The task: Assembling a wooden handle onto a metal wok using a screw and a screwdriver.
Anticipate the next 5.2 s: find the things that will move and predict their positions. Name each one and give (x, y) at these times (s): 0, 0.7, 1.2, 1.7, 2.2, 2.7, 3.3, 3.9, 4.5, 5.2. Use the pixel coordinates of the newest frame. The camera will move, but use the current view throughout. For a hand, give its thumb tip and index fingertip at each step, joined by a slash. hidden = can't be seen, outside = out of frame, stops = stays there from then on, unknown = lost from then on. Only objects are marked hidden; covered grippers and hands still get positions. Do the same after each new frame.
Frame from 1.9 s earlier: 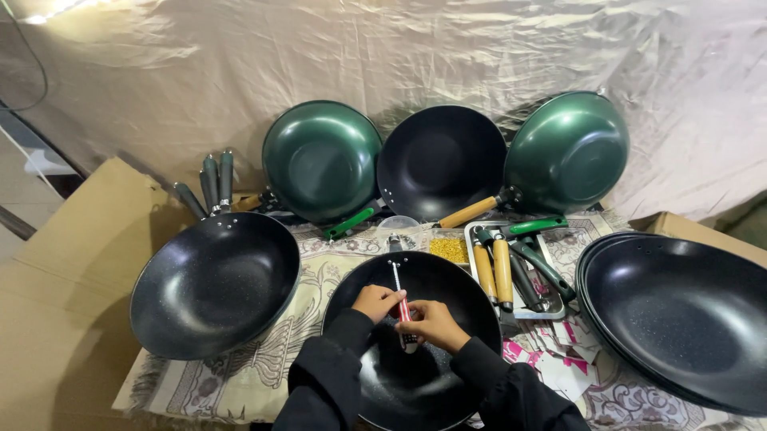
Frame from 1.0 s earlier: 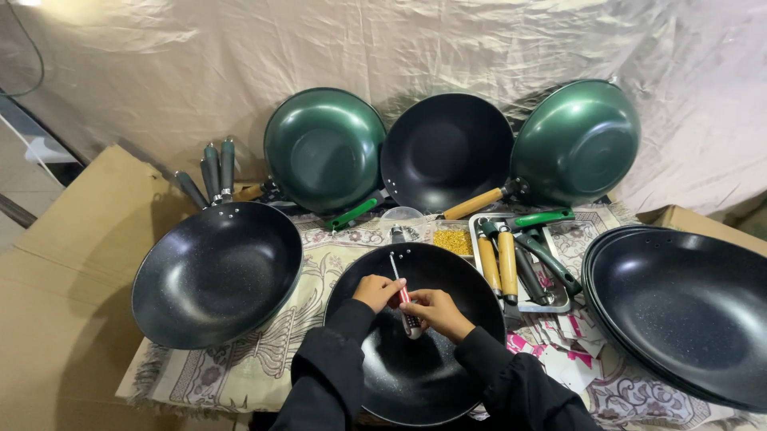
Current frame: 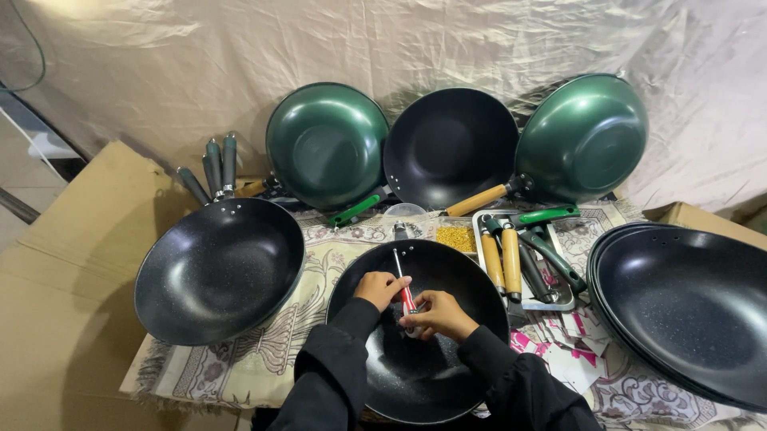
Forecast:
left hand: (413, 278)/(399, 296) (415, 293)/(407, 295) (415, 293)/(405, 296) (417, 289)/(408, 294) (417, 291)/(407, 298) stops
right hand: (401, 322)/(409, 309) (404, 317)/(410, 308) (405, 315)/(409, 305) (403, 303)/(402, 305) (405, 306)/(404, 308) (407, 311)/(412, 311) (406, 309)/(408, 309) (406, 315)/(409, 315) stops

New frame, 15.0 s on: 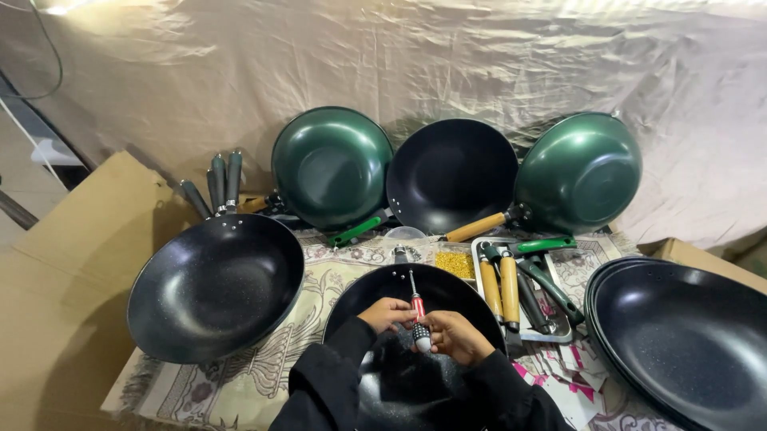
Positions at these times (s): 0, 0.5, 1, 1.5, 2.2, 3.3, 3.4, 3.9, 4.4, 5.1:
right hand: (422, 320)/(420, 324) (413, 321)/(418, 328) (414, 317)/(428, 323) (411, 323)/(424, 327) (414, 321)/(419, 329) (411, 329)/(420, 329) (411, 328)/(417, 330) (412, 328)/(429, 327) (413, 328)/(417, 328) (410, 337)/(413, 332)

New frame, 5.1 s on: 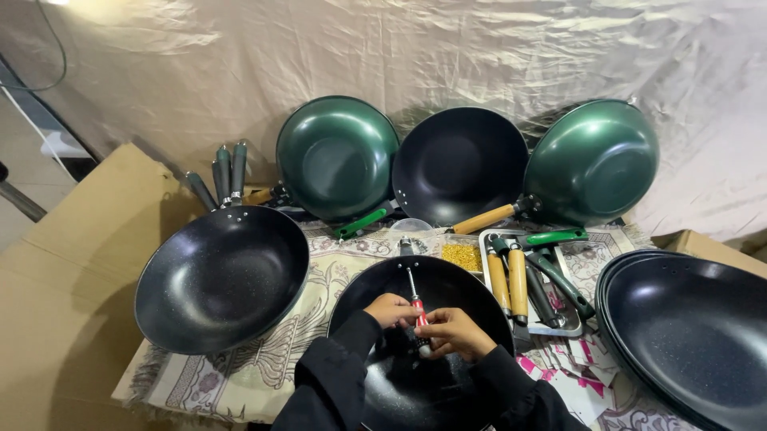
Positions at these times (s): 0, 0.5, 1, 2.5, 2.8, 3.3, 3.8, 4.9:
left hand: (424, 312)/(417, 317) (423, 312)/(417, 320) (424, 311)/(418, 318) (425, 304)/(410, 316) (428, 307)/(401, 315) (422, 308)/(412, 315) stops

